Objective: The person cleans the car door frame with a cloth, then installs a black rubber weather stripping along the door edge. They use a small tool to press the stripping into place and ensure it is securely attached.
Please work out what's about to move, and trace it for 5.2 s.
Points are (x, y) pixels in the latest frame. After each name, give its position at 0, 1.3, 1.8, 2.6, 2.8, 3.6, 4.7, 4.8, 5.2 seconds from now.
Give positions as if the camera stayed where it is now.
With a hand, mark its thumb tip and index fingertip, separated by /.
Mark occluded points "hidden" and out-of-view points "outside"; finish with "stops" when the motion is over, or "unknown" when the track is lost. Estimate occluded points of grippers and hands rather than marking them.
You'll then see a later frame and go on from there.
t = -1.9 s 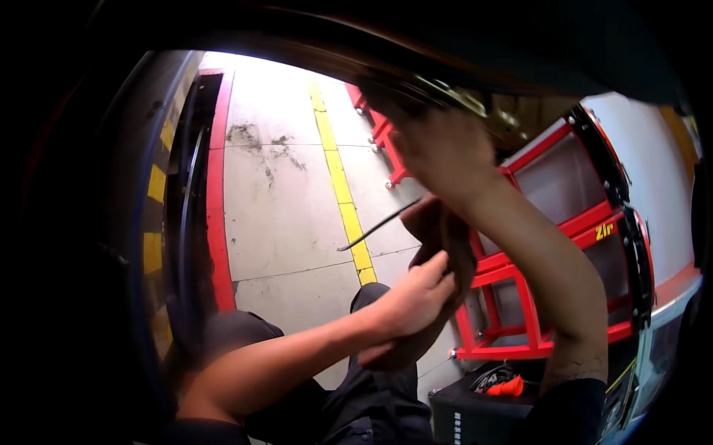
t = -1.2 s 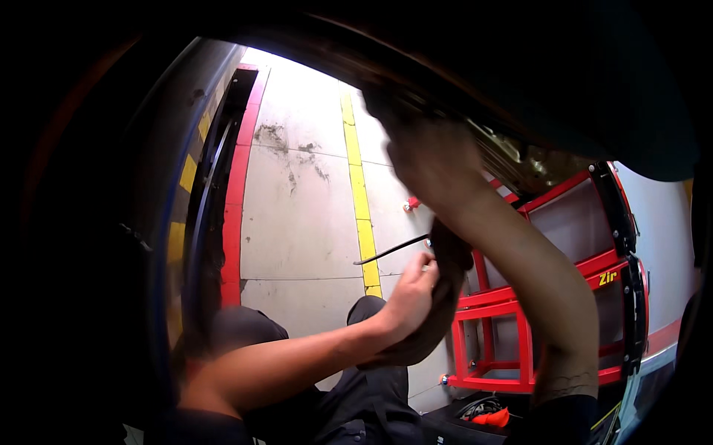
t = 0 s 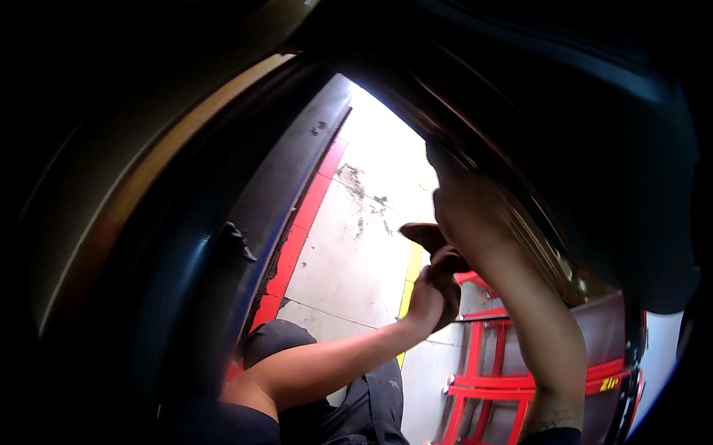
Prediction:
brown cloth: (446, 267) hidden (441, 288) (367, 224) (406, 294) (413, 315) (402, 274) (406, 266) (407, 292)
black rubber weather strip: (474, 318) (474, 318) (474, 318) (474, 318) (474, 318) (474, 318) (474, 318) (488, 315) (476, 334)
left hand: (441, 264)/(454, 259) (411, 248)/(427, 253) (438, 276)/(446, 279) (410, 250)/(426, 255) (416, 248)/(425, 254) (429, 272)/(434, 272) (396, 219)/(403, 225) (399, 221)/(404, 226) (412, 232)/(416, 238)
right hand: (434, 169)/(435, 132) (359, 127)/(361, 82) (476, 254)/(487, 217) (377, 134)/(379, 122) (414, 205)/(417, 185) (465, 259)/(479, 244) (483, 328)/(492, 324) (484, 318)/(492, 312) (483, 333)/(481, 327)

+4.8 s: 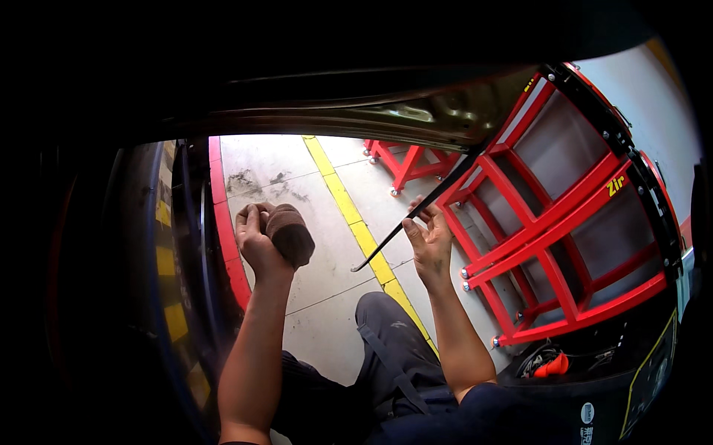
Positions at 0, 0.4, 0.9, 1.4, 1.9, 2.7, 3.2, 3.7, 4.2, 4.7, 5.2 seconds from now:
brown cloth: (290, 236) (304, 256) (304, 246) (394, 228) (451, 179) (424, 232) (324, 273) (333, 277) (351, 296) (360, 332) (370, 340)
black rubber weather strip: (412, 215) (408, 241) (419, 249) (423, 239) (434, 232) (434, 223) (425, 214) (429, 217) (434, 215) (408, 213) (408, 213)
left hand: (250, 206)/(258, 206) (269, 205)/(277, 206) (282, 203)/(290, 204) (388, 197)/(394, 194) (440, 164)/(439, 157) (423, 198)/(428, 192) (380, 256)/(378, 258) (385, 214)/(394, 207) (386, 221)/(396, 211) (173, 300)/(165, 295) (145, 323)/(132, 318)
right hand: (409, 220)/(417, 208) (420, 235)/(414, 231) (432, 244)/(424, 246) (431, 243)/(422, 219) (440, 207)/(441, 190) (440, 196)/(437, 186) (443, 199)/(432, 191) (440, 212)/(434, 200) (387, 233)/(387, 216) (363, 286)/(356, 285) (366, 302)/(360, 304)

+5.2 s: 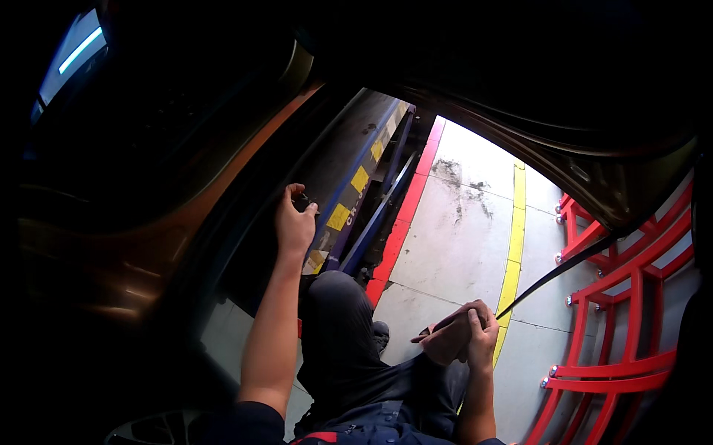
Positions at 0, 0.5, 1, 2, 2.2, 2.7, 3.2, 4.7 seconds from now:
brown cloth: (449, 336) (453, 339) (457, 338) (487, 376) (481, 375) (503, 357) stops
black rubber weather strip: (551, 275) (551, 275) (551, 275) (551, 275) (551, 275) (565, 247) (567, 268) (581, 265)
left hand: (311, 203)/(304, 194) (304, 209)/(302, 190) (302, 203)/(301, 179) (299, 210)/(299, 194) (294, 212)/(290, 194) (518, 244)/(531, 232) (543, 234)/(544, 235) (580, 251)/(587, 249)
right hand: (471, 311)/(467, 310) (474, 317)/(471, 312) (474, 320)/(473, 316) (510, 362)/(518, 363) (494, 365)/(508, 364) (556, 242)/(573, 241) (571, 264)/(582, 251) (584, 266)/(591, 253)

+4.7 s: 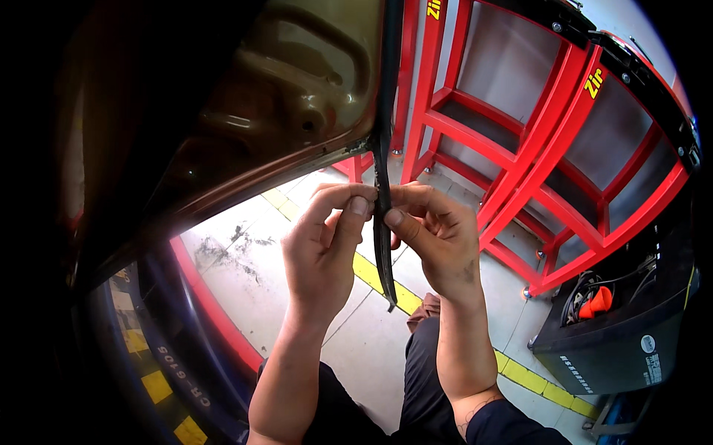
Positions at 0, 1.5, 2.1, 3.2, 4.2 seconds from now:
brown cloth: (424, 311) (442, 305) (451, 227) (398, 279) (374, 283)
black rubber weather strip: (382, 217) (348, 236) (388, 218) (376, 238) (362, 216)
left hand: (362, 206)/(367, 194) (343, 214)/(375, 206) (367, 189)/(384, 163) (356, 200)/(373, 165) (339, 209)/(360, 167)
right hand: (387, 214)/(377, 190) (425, 308)/(430, 295) (465, 208)/(478, 179) (377, 201)/(371, 180) (370, 260)/(360, 235)

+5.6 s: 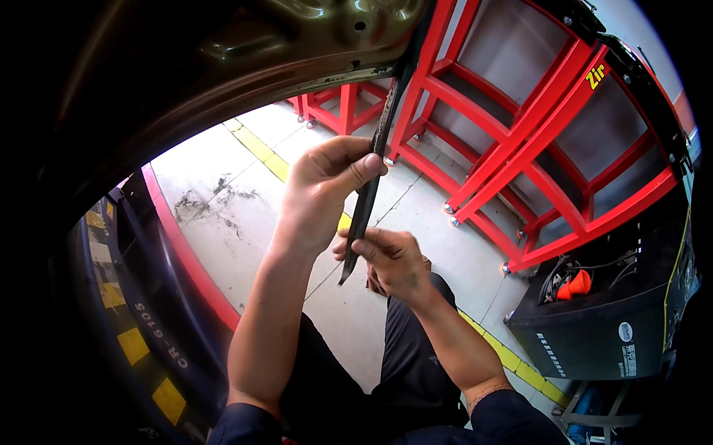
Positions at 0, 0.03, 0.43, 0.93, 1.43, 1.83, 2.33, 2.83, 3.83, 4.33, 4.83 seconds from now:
black rubber weather strip: (369, 187) (368, 192) (365, 197) (381, 199) (394, 160) (392, 168) (389, 168) (388, 168) (381, 188) (373, 209) (391, 241)
left hand: (379, 157)/(382, 149) (379, 155)/(383, 148) (370, 139)/(384, 152) (373, 171)/(379, 156) (376, 181)/(380, 166) (378, 176)/(376, 168) (376, 180)/(368, 175) (368, 185)/(362, 176) (342, 170)/(330, 180) (384, 211)/(380, 223) (394, 191)/(412, 207)
right hand: (353, 245)/(340, 239) (352, 255)/(339, 247) (351, 289)/(346, 281) (392, 207)/(385, 189) (396, 170)/(386, 149) (397, 164)/(382, 145) (396, 164)/(379, 146) (397, 159)/(377, 147) (366, 204)/(369, 181) (363, 269)/(354, 269) (393, 336)/(380, 329)

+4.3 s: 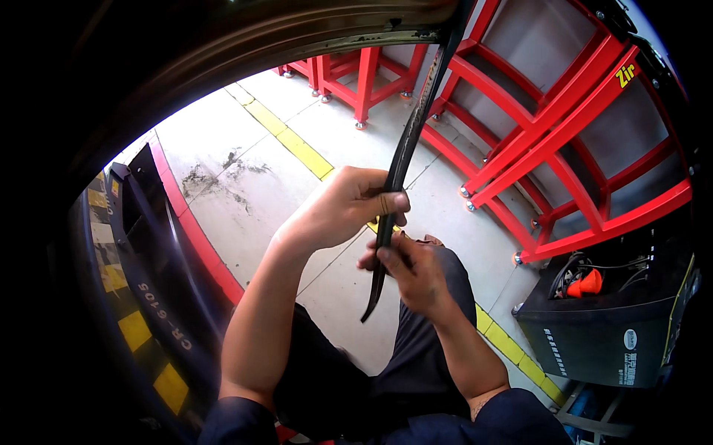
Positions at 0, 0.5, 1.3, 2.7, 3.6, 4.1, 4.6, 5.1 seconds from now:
brown cloth: (423, 241) (423, 241) (409, 249) (429, 216) (421, 241) (413, 259) stops
black rubber weather strip: (393, 189) (412, 226) (405, 205) (403, 187) (393, 181) (395, 195) stops
left hand: (407, 193)/(400, 206) (419, 171)/(436, 190) (408, 224)/(411, 204) (394, 153)/(420, 142) (377, 143)/(398, 141) (375, 146)/(402, 143) (383, 138)/(400, 134) (375, 136)/(395, 130)
right hand: (378, 253)/(369, 252) (408, 328)/(394, 319) (396, 254)/(395, 241) (420, 172)/(415, 152) (406, 192)/(400, 169) (405, 212)/(406, 192) (403, 196)/(412, 211) (400, 212)/(404, 224)

